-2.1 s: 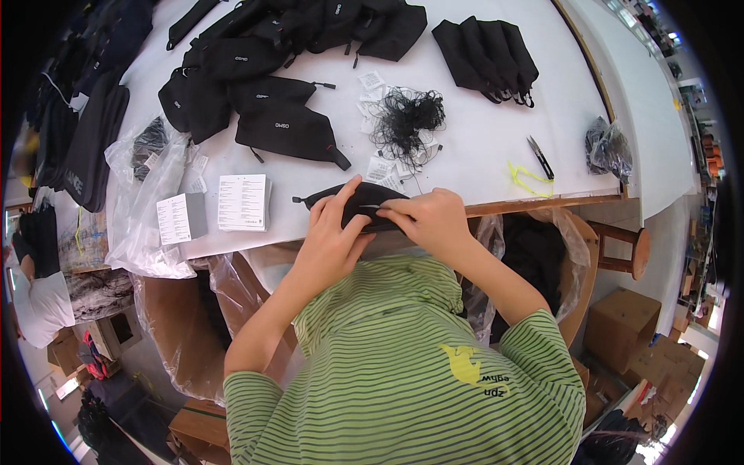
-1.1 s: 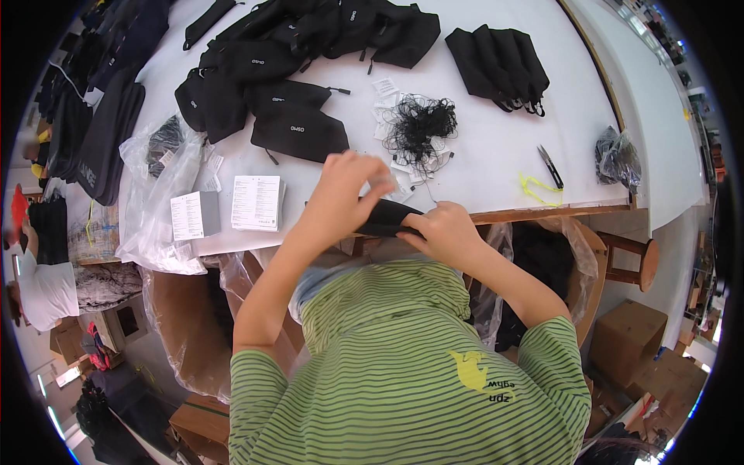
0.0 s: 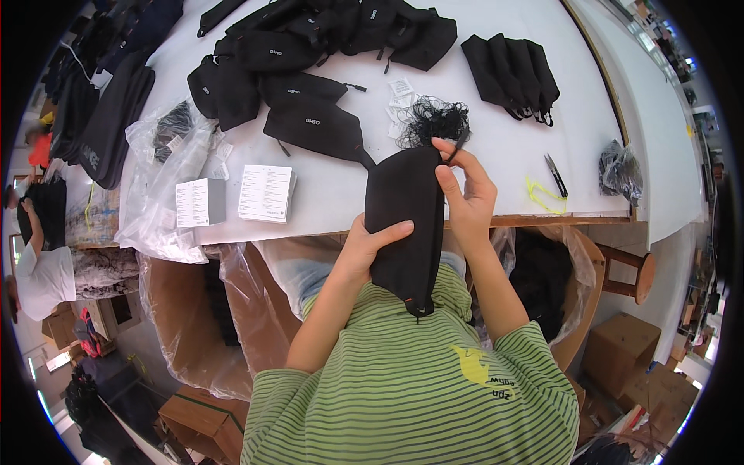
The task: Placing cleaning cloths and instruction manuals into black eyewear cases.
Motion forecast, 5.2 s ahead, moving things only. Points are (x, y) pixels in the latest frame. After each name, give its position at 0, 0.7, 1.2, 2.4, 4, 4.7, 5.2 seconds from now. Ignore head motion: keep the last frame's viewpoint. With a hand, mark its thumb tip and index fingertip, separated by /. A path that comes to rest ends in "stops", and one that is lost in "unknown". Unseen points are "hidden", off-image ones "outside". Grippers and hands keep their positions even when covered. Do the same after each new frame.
black zippered pouch: (407, 223) (357, 184) (373, 193) (410, 194) (540, 85) stops
left hand: (410, 223)/(407, 209) (352, 174)/(366, 173) (347, 199)/(365, 185) (367, 201)/(355, 192) (157, 206)/(244, 182) (214, 412)/outside (163, 272)/(232, 245)
right hand: (438, 168)/(435, 150) (395, 240)/(401, 236) (397, 234)/(400, 209) (451, 200)/(457, 189) (474, 186)/(473, 187) (441, 207)/(449, 203) (451, 187)/(457, 187)

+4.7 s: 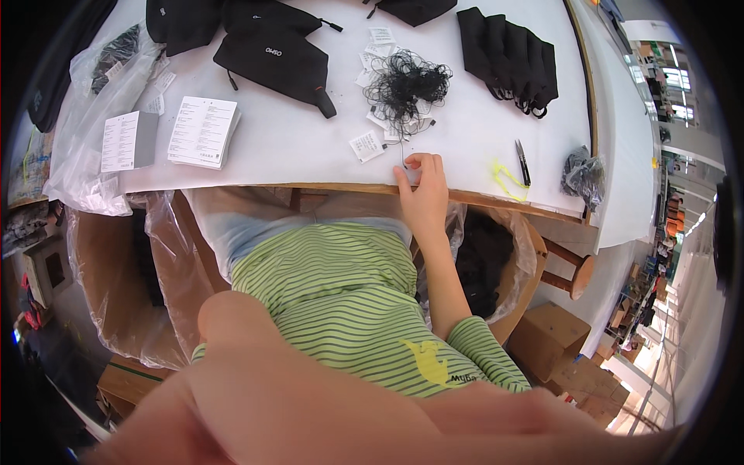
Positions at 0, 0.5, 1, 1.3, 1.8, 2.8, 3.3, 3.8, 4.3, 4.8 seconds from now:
dark hang tag card with printed label: (202, 131) (202, 131) (202, 131) (201, 126) (192, 135) (325, 189) (342, 202) (330, 241) (351, 190) (359, 176)
thin black tag string: (402, 153) (414, 144) (471, 72) (486, 80) (494, 72) (366, 163) (363, 185) (349, 221) (363, 209) (372, 166)
left hand: outside (49, 248)/(121, 202) (197, 138)/(171, 125) (195, 137)/(168, 121) (187, 149)/(168, 130) (336, 184)/(334, 178) (337, 204)/(350, 180) (342, 220)/(344, 216) (342, 177)/(337, 176) (312, 123)/(318, 112)
right hand: (399, 170)/(409, 167) (417, 150)/(422, 152) (526, 76)/(515, 64) (548, 65)/(537, 64) (553, 55)/(546, 37) (369, 174)/(375, 159) (360, 190)/(368, 171) (350, 228)/(355, 218) (358, 197)/(356, 196) (374, 181)/(371, 180)

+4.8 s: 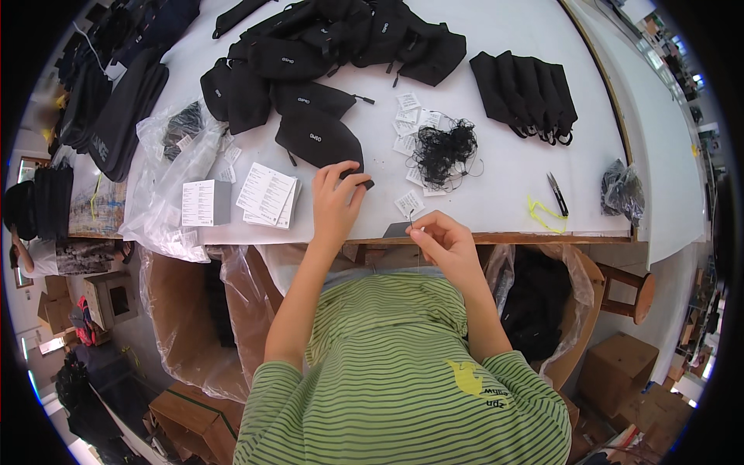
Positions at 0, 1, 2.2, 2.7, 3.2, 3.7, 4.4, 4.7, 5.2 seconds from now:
black zippered pouch: (319, 139) (338, 187) (342, 194) (341, 193) (340, 192) (342, 192) (341, 185) (351, 193) (361, 222)
dark hang tag card with printed label: (398, 230) (388, 235) (385, 266) (392, 253) (391, 253) hidden hidden hidden hidden
thin black tag string: (410, 221) (374, 246) (375, 253) (390, 253) (389, 252) (389, 261) hidden hidden hidden
left hand: (362, 188)/(365, 179) (368, 251)/(364, 245) (367, 253)/(364, 251) (382, 258)/(375, 258) (379, 257)/(374, 256) (382, 263)/(377, 264) (394, 294)/(391, 287) (347, 230)/(352, 210) (348, 246)/(358, 235)
right hand: (413, 233)/(411, 232) (405, 241)/(405, 232) (386, 261)/(391, 260) (396, 249)/(397, 254) (395, 250)/(396, 254) (393, 259)/(398, 261) (357, 227)/(355, 191) (392, 214)/(380, 195) (404, 227)/(389, 208)

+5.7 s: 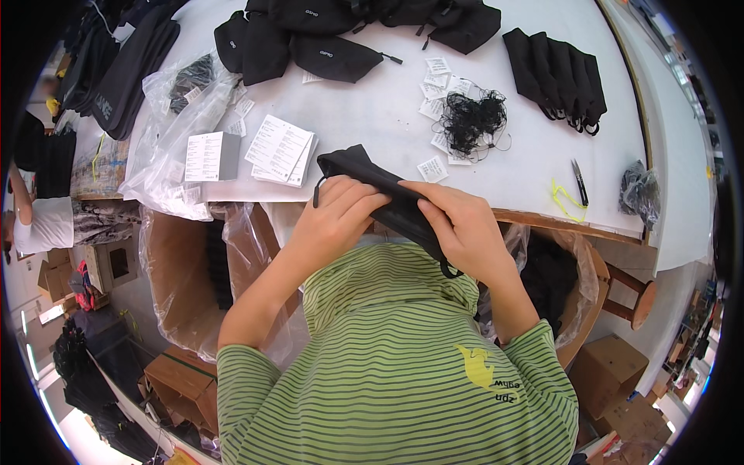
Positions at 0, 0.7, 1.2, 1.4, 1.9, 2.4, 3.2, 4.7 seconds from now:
black zippered pouch: (389, 195) (383, 179) (391, 179) (390, 173) (387, 158) (394, 185) (399, 186) (391, 185)
dark hang tag card with printed label: hidden (431, 224) (442, 226) (437, 226) (506, 232) (544, 187) (511, 162) hidden
thin black tag string: hidden (437, 208) (444, 215) (448, 211) (476, 193) (493, 195) (483, 189) hidden
left hand: (366, 216)/(380, 196) (370, 202)/(377, 183) (385, 202)/(394, 190) (387, 195)/(390, 182) (380, 183)/(385, 154) (390, 216)/(408, 181) (394, 215)/(400, 198) (432, 78)/(440, 62)
right hand: (426, 202)/(410, 182) (431, 226)/(446, 183) (436, 230)/(456, 207) (442, 228)/(456, 209) (509, 220)/(502, 213) (547, 187)/(538, 188) (521, 158)/(513, 175) (423, 203)/(421, 192)

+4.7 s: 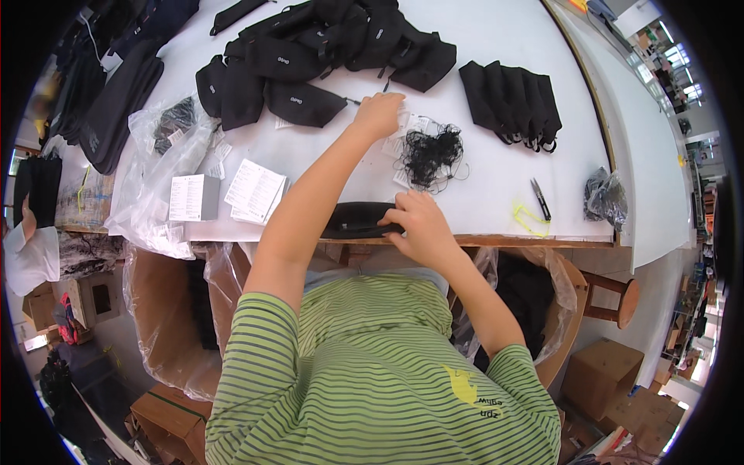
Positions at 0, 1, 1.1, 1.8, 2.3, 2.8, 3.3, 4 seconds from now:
black zippered pouch: (360, 220) (355, 218) (366, 221) (366, 219) (342, 194) (353, 204) (368, 217) (340, 207)
small white desiccant packet: (399, 105) (380, 158) (365, 194) hidden hidden hidden hidden hidden
left hand: (396, 116)/(404, 101) (393, 169)/(383, 161) (382, 202)/(373, 191) (350, 221)/(343, 202) (339, 216)/(316, 198) (363, 214)/(357, 201) (380, 227)/(375, 214) (338, 202)/(352, 198)
right hand: (391, 235)/(388, 225) (391, 233)/(391, 224) (391, 232)/(391, 223) (388, 217)/(392, 204) (384, 216)/(390, 211) (397, 204)/(397, 187) (403, 180)/(401, 174) (380, 254)/(377, 249)

